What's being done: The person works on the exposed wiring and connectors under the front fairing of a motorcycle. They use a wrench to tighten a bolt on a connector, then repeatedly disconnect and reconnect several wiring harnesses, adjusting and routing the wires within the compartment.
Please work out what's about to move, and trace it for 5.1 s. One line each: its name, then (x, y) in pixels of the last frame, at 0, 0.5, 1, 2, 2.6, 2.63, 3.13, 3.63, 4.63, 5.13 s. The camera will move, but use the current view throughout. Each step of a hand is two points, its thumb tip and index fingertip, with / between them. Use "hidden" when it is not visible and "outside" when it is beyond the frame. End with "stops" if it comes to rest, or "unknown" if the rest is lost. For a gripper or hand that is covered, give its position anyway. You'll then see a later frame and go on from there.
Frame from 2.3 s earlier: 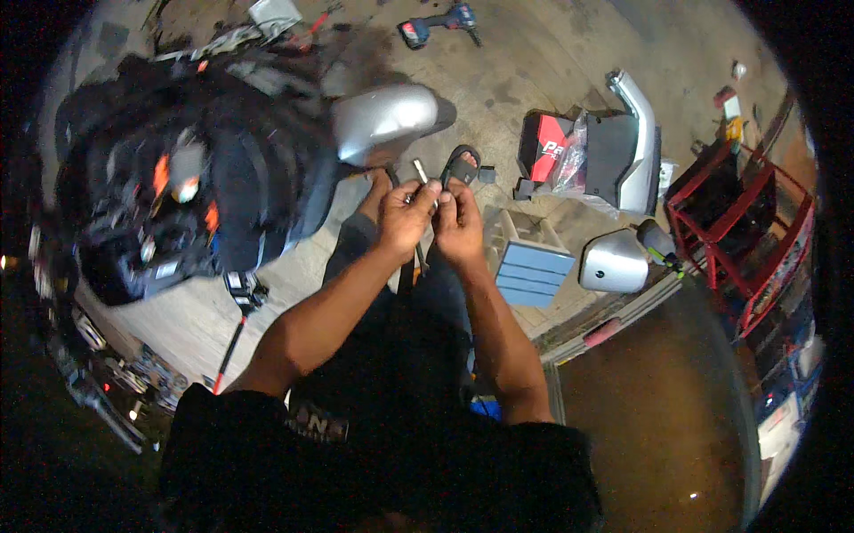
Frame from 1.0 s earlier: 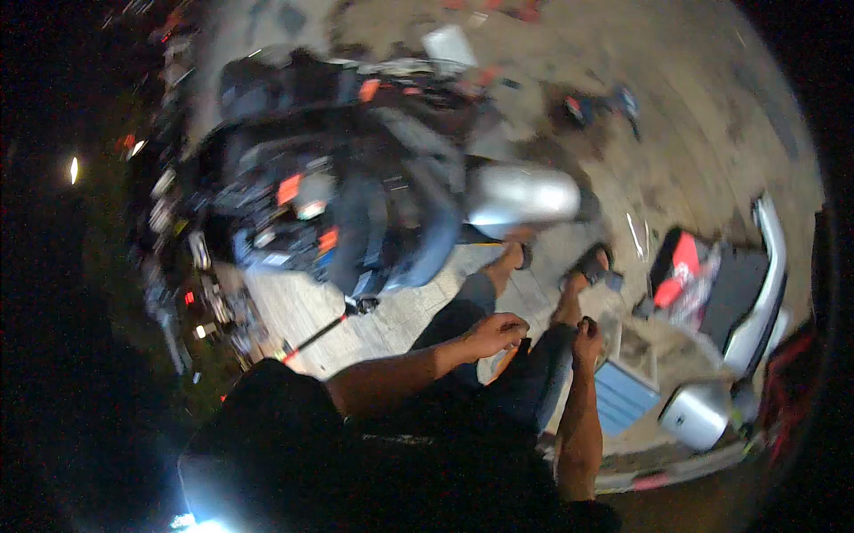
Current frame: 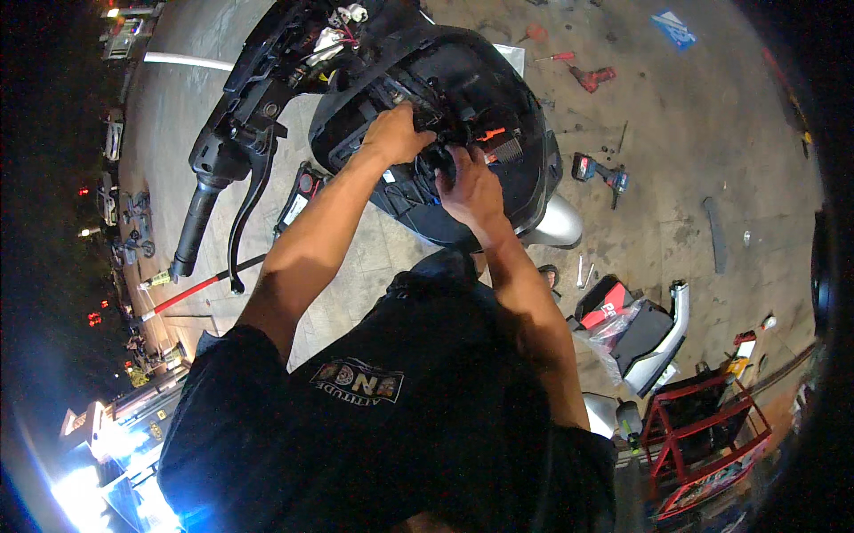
right hand: (442, 173)/(456, 148) (438, 178)/(450, 149) (436, 159)/(435, 139) (451, 159)/(443, 142) (449, 155)/(443, 140) (449, 155)/(443, 140) (441, 156)/(442, 140) (441, 158)/(435, 141) (445, 140)/(439, 151) (444, 150)/(441, 148)

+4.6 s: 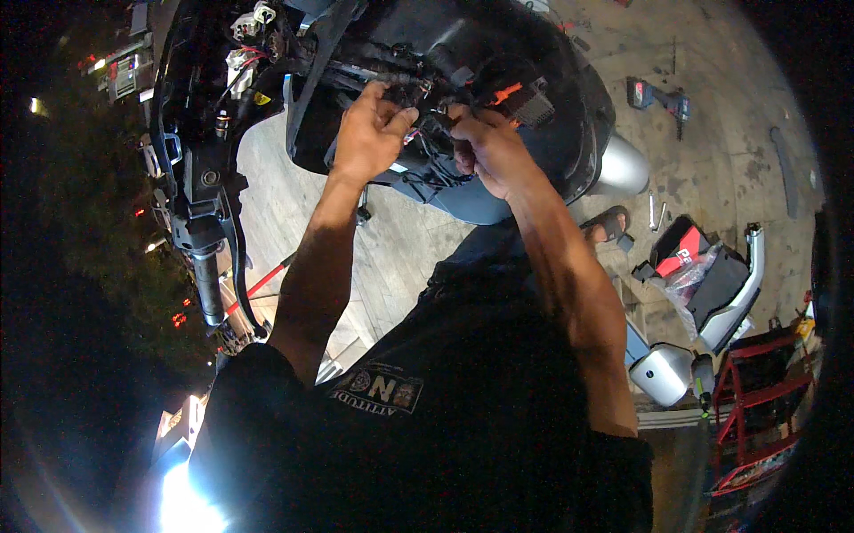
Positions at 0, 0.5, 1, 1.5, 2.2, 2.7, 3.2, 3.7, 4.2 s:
left hand: (414, 112)/(399, 93) (412, 111)/(399, 93) (425, 101)/(419, 85) (421, 113)/(419, 88) (418, 113)/(409, 95) (414, 108)/(408, 91) (409, 105)/(389, 90) stops
right hand: (452, 109)/(448, 124) (453, 123)/(448, 121) (455, 133)/(445, 120) (453, 136)/(445, 117) (452, 134)/(441, 117) (441, 134)/(433, 119) (448, 135)/(440, 118) (438, 136)/(438, 119) (440, 138)/(438, 118)

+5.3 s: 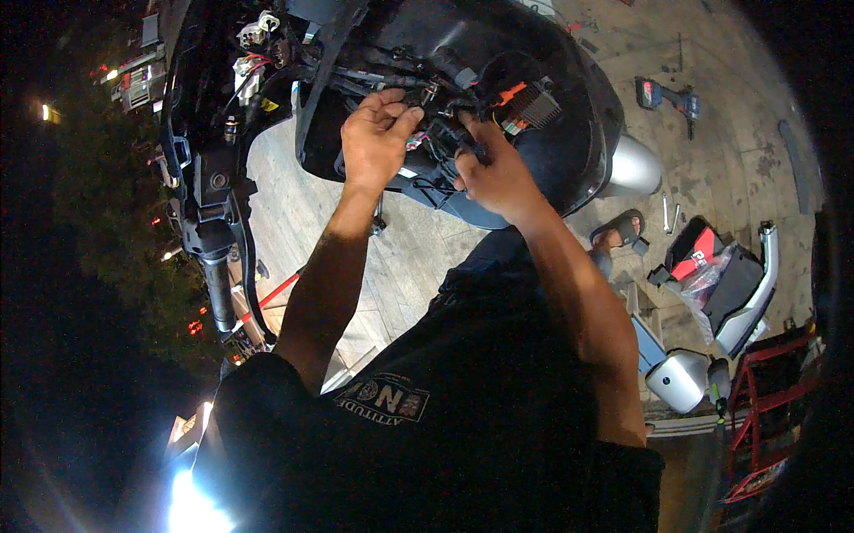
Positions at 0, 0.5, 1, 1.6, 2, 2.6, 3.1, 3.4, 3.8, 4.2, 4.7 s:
left hand: (420, 111)/(404, 96) (419, 117)/(397, 100) (336, 129)/(323, 117) (206, 164)/(206, 161) (356, 135)/(345, 136) (428, 117)/(418, 110) (436, 117)/(430, 102) (437, 128)/(434, 110) (458, 127)/(451, 116) (454, 118)/(452, 116) (450, 118)/(448, 115)
right hand: (459, 155)/(459, 124) (504, 194)/(491, 170) (667, 248)/(665, 243) (677, 228)/(681, 230) (681, 221)/(681, 221) (530, 161)/(539, 141) (455, 122)/(461, 104) (454, 119)/(459, 102) (464, 110)/(467, 95) (456, 107)/(470, 100) (452, 98)/(478, 104)

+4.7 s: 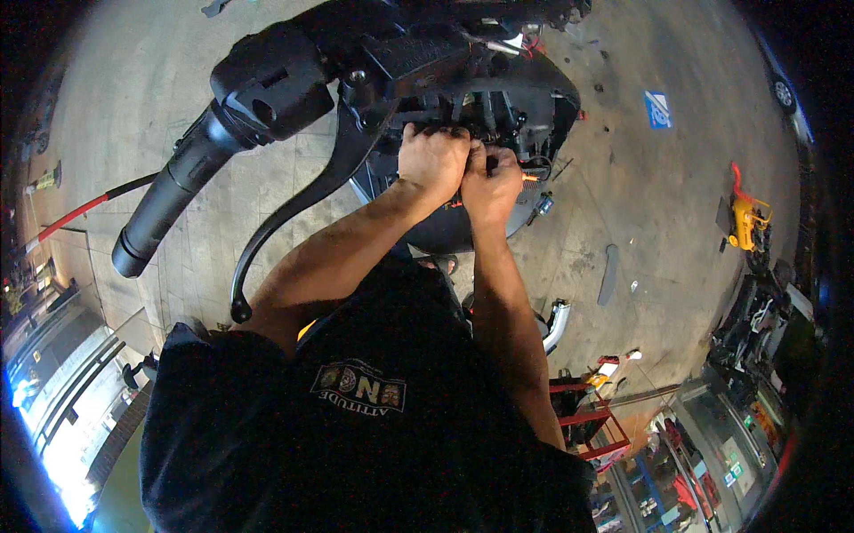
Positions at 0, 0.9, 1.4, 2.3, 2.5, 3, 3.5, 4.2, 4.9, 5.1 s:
L-shaped metal socket wrench: (478, 266) (478, 266) (478, 266) (478, 266) (478, 266) (478, 266) (499, 275) (494, 179) (490, 187) (489, 192)
left hand: (461, 151)/(457, 146) (458, 141)/(452, 140) (447, 141)/(454, 117) (437, 125)/(435, 100) (394, 94)/(399, 70) outside (359, 86)/(352, 58) (455, 151)/(461, 124) (483, 166)/(492, 180) (484, 158)/(496, 175)
right hand: (476, 141)/(481, 154) (467, 134)/(467, 152) (460, 130)/(463, 149) (480, 288)/(477, 281) (462, 301)/(457, 303) (465, 280)/(467, 284) (495, 287)/(493, 285) (502, 215)/(514, 208) (492, 211)/(502, 202) (490, 226)/(494, 205)

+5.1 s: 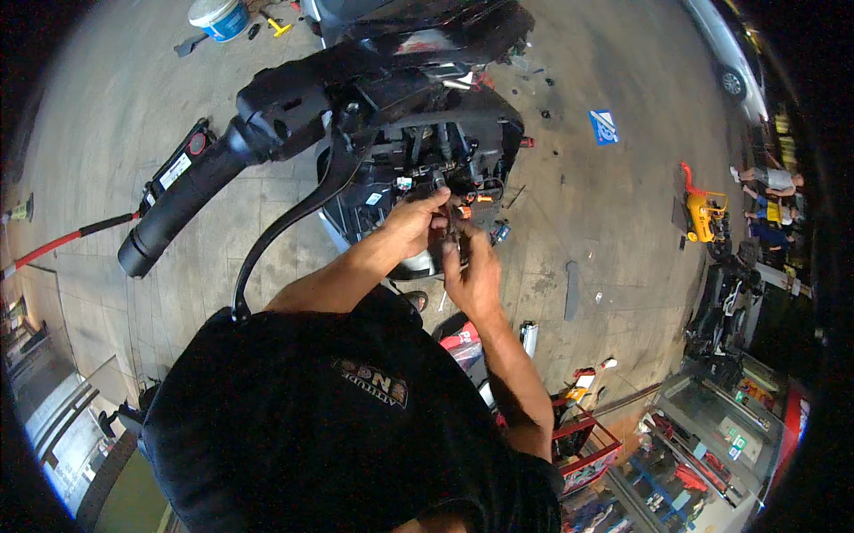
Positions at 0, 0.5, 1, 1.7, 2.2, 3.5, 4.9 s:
L-shaped metal socket wrench: (450, 216) (458, 216) (458, 221) (465, 224) (457, 216) (451, 219) (447, 216)
right hand: (454, 244)/(456, 225) (471, 267)/(460, 246) (471, 239)/(485, 226) (470, 247)/(482, 239) (450, 254)/(461, 237) (456, 236)/(439, 242) (447, 263)/(455, 238)

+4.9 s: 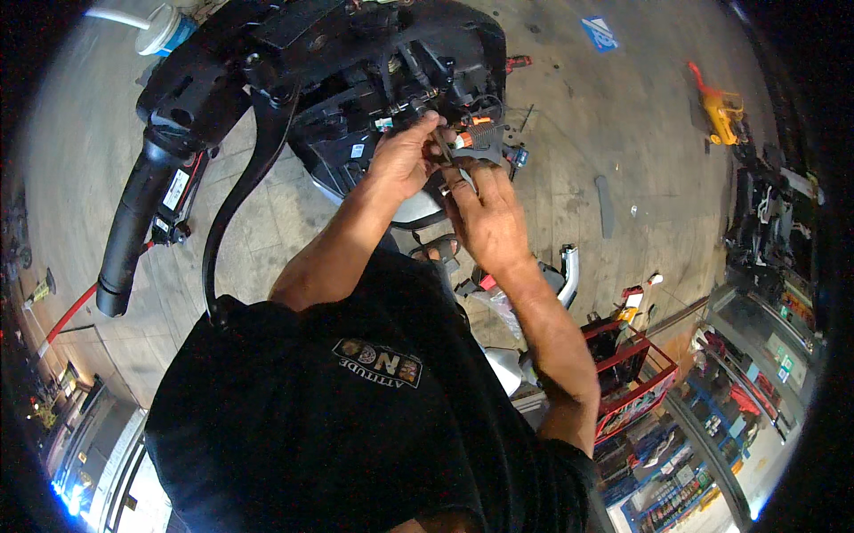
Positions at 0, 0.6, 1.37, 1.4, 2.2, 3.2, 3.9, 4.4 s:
right hand: (453, 201)/(455, 172) (472, 184)/(485, 160) (459, 200)/(460, 176) (460, 202)/(459, 179) (462, 189)/(478, 170) (459, 166)/(466, 164) (452, 187)/(466, 159) (474, 160)/(481, 154)

